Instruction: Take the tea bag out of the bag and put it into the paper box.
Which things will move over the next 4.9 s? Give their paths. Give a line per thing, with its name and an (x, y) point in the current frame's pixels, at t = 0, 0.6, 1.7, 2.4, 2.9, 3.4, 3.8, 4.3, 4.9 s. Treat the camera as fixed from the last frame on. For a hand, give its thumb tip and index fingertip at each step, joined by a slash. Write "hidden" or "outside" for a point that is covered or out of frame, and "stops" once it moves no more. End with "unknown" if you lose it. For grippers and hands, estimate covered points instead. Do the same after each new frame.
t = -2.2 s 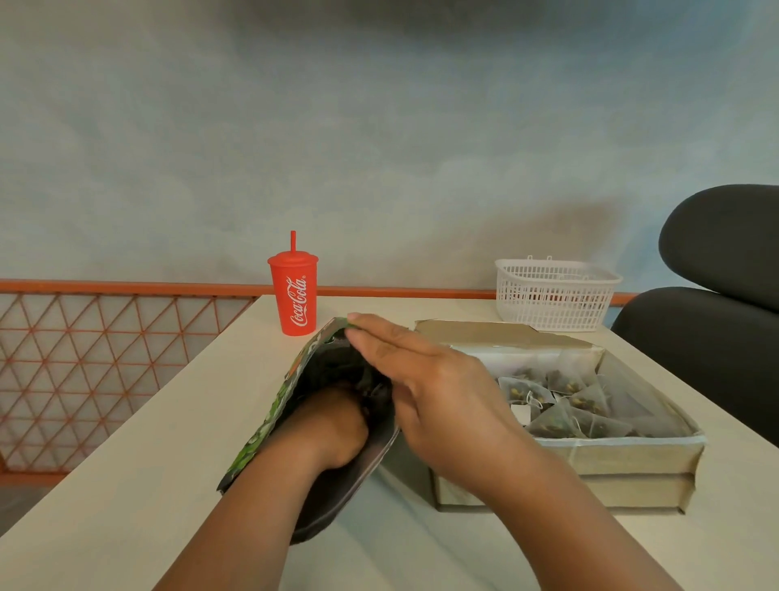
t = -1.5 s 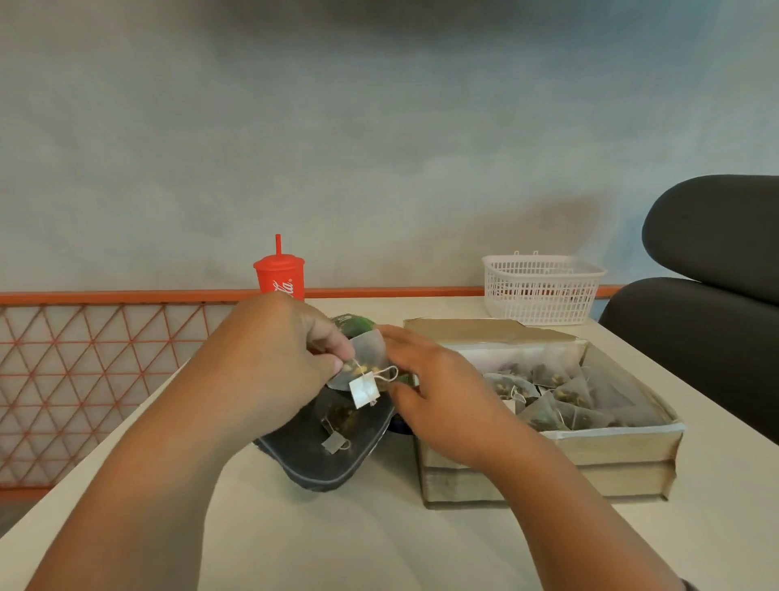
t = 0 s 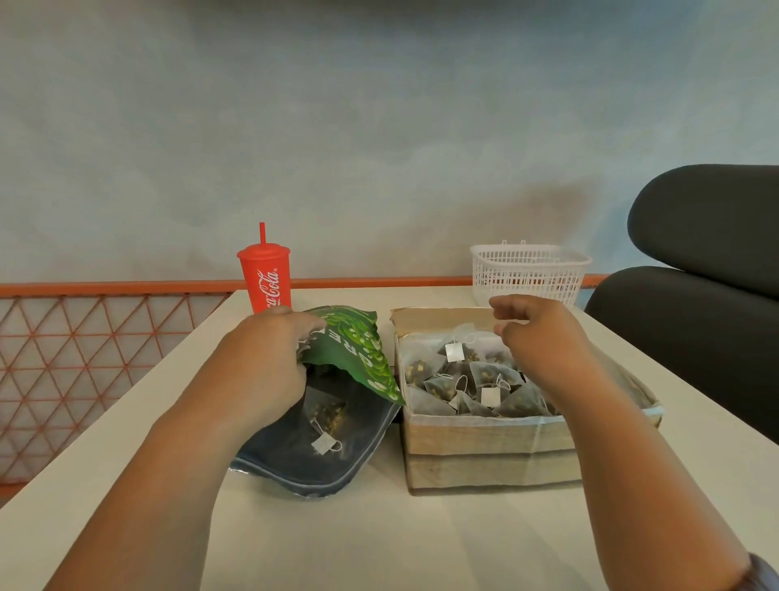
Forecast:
green tea pouch: (329, 392) (327, 378) (330, 386) (314, 399) (314, 399) (325, 392) stops
pyramid tea bag with teal tag: (326, 413) (326, 413) (356, 380) (345, 340) (490, 281) (476, 347) hidden hidden hidden
left hand: (301, 353)/(328, 304) (324, 297)/(322, 278) (356, 338)/(363, 343) (331, 311)/(340, 291) (343, 372)/(346, 300) (291, 379)/(320, 314) (288, 368)/(318, 313) stops
right hand: (505, 322)/(488, 291) (374, 354)/(341, 295) (392, 343)/(348, 297) (361, 347)/(353, 333) (509, 279)/(502, 277) (500, 356)/(471, 346) (474, 385)/(456, 380) (471, 376)/(456, 380) (500, 370)/(474, 334)

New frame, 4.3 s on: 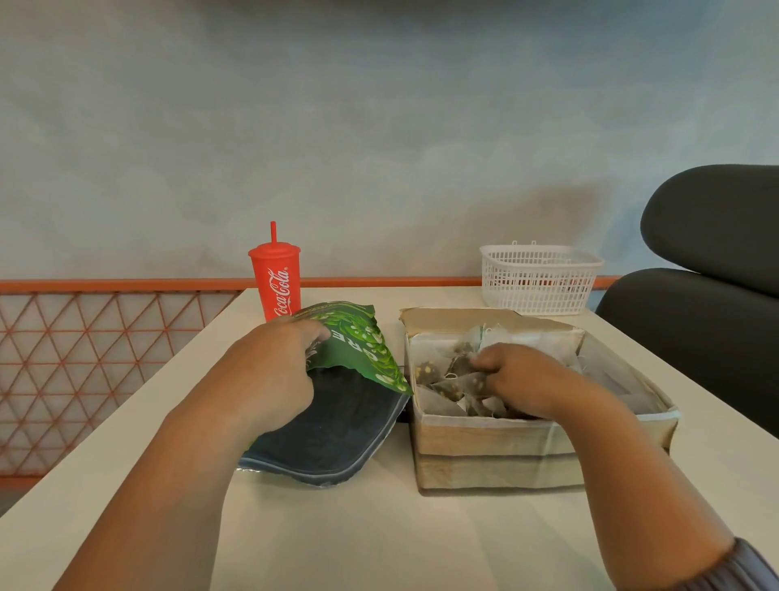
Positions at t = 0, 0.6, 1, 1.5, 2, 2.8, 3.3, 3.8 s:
green tea pouch: (335, 388) (336, 390) (338, 388) (336, 386) (341, 376) (349, 368) (375, 342) (412, 300)
left hand: (300, 365)/(331, 313) (300, 363)/(329, 311) (299, 362)/(328, 312) (301, 345)/(328, 306) (305, 306)/(324, 288) (310, 286)/(319, 285) (314, 258)/(322, 262) (235, 292)/(221, 305)
right hand: (482, 377)/(466, 381) (511, 372)/(485, 335) (513, 390)/(503, 387) (490, 390)/(505, 404) (511, 364)/(511, 370) (388, 340)/(357, 308) (455, 318)/(418, 247) (530, 303)/(523, 224)

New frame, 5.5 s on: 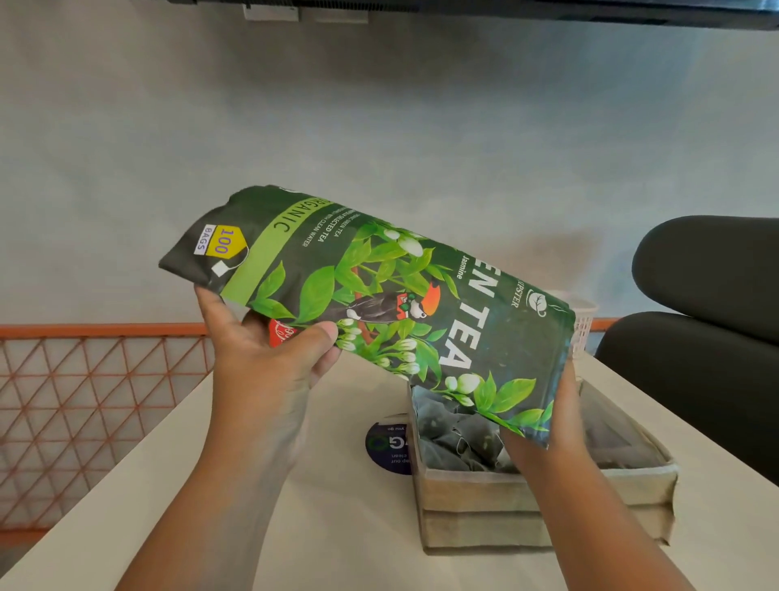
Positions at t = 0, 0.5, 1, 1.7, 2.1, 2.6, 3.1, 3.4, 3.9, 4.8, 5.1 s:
green tea pouch: (383, 305) (381, 303) (380, 310) (363, 380) (343, 408) (356, 417) (354, 412) (351, 415) (310, 455) (328, 464) (328, 464)
pyramid tea bag with teal tag: hidden hidden hidden (325, 474) (325, 474) (325, 474) (322, 479) (329, 449) (336, 408) (380, 418) (376, 421)
left hand: (344, 325)/(260, 246) (337, 318)/(252, 234) (319, 324)/(260, 268) (269, 400)/(273, 386) (299, 374)/(304, 381) (356, 404)/(372, 404) (314, 443)/(331, 431) (317, 413)/(330, 422) (321, 381)/(339, 383) (354, 391)/(380, 385) (355, 390)/(380, 383)

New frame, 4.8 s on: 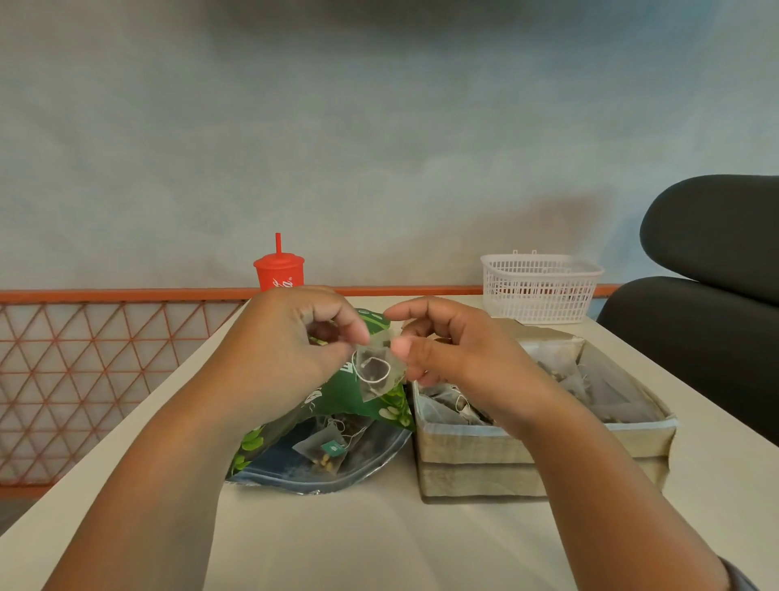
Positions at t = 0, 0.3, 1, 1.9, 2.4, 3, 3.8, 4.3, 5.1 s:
green tea pouch: (326, 414) (326, 414) (339, 400) (346, 395) (349, 393) (346, 389) (352, 391) (312, 409) (341, 405)
pyramid tea bag with teal tag: (377, 367) (373, 370) (474, 351) (582, 376) (543, 386) stops
pyramid tea bag with teal tag: (325, 448) (325, 448) (325, 448) (325, 448) (325, 448) (325, 448) (356, 398) (333, 360) (459, 339)
left hand: (351, 345)/(378, 337) (353, 344)/(379, 336) (339, 409)/(359, 347) (314, 341)/(336, 317) (335, 323)/(339, 307) (342, 313)/(357, 305) (353, 359)/(371, 373) (334, 325)/(344, 330) (364, 345)/(373, 336)
right hand: (381, 347)/(378, 319) (378, 356)/(374, 319) (478, 318)/(454, 305) (582, 339)/(569, 314) (527, 319)/(515, 305) (398, 364)/(368, 307) (401, 359)/(368, 308) (363, 404)/(343, 367) (452, 304)/(458, 321)

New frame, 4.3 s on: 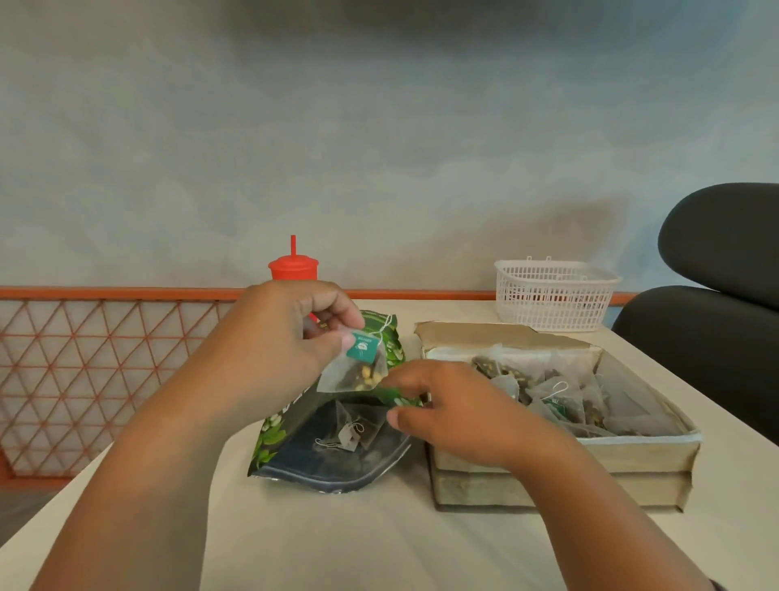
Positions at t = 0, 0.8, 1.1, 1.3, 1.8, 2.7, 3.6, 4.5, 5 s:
green tea pouch: (329, 412) (358, 409) (356, 399) (357, 401) (363, 401) (361, 375) (331, 427) (361, 424) (361, 424)
pyramid tea bag with teal tag: (357, 364) (480, 346) (527, 377) (505, 412) hidden hidden hidden hidden (501, 406)
pyramid tea bag with teal tag: hidden hidden hidden hidden hidden (385, 410) (373, 372) (417, 366) (451, 345)
left hand: (353, 328)/(364, 335) (381, 349)/(391, 340) (350, 430)/(365, 343) (336, 387)/(369, 335) (355, 328)/(371, 303) (356, 395)/(356, 362) (375, 324)/(360, 342) (392, 332)/(397, 349) (415, 340)/(412, 338)
right hand: (379, 409)/(359, 371) (471, 310)/(477, 328) (517, 343)/(510, 344) (507, 386)/(486, 387) (400, 398)/(366, 373) (420, 365)/(391, 307) (380, 424)/(363, 417) (420, 353)/(391, 339) (456, 317)/(449, 323)

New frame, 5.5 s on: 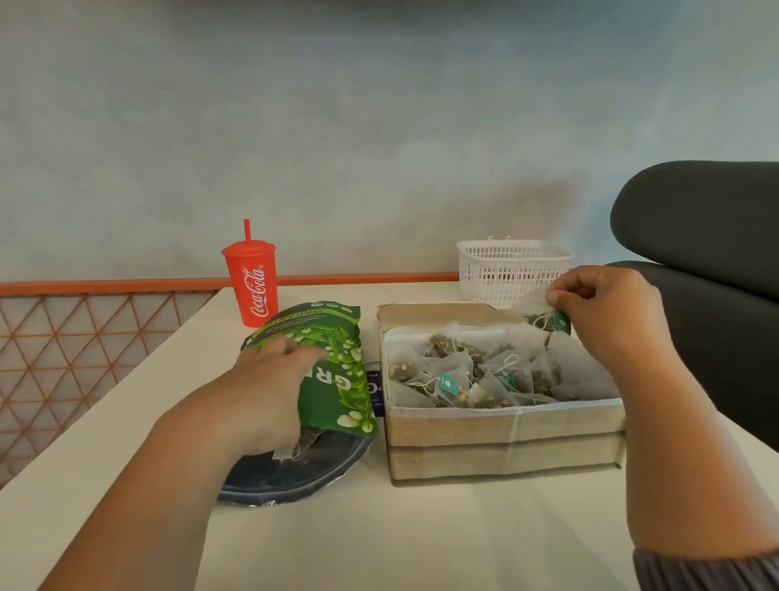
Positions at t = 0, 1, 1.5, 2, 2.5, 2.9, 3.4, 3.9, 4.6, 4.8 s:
green tea pouch: (307, 396) (319, 380) (313, 373) (298, 366) (299, 369) (300, 372) (279, 409) (305, 401) stops
pyramid tea bag with teal tag: (542, 313) (567, 376) stops
pyramid tea bag with white tag: (298, 444) (298, 444) (298, 444) (316, 421) (331, 404) (341, 392) (331, 357) (342, 343) (517, 328) (550, 368)
left hand: (300, 444)/(329, 340) (287, 320)/(316, 304) (308, 311)/(321, 305) (347, 378)/(369, 338) (340, 358)/(357, 330) (348, 357)/(347, 368) (335, 316)/(320, 338) (339, 296)/(328, 321) (299, 460)/(320, 346) (277, 445)/(317, 347)
right hand: (551, 287)/(545, 292) (468, 305)/(450, 296) (364, 343)/(329, 302) (369, 340)/(329, 299) (373, 338)/(334, 299) (369, 340)/(330, 300) (336, 402)/(327, 395) (347, 348)/(354, 364) (513, 299)/(517, 314) (547, 338)/(547, 347)

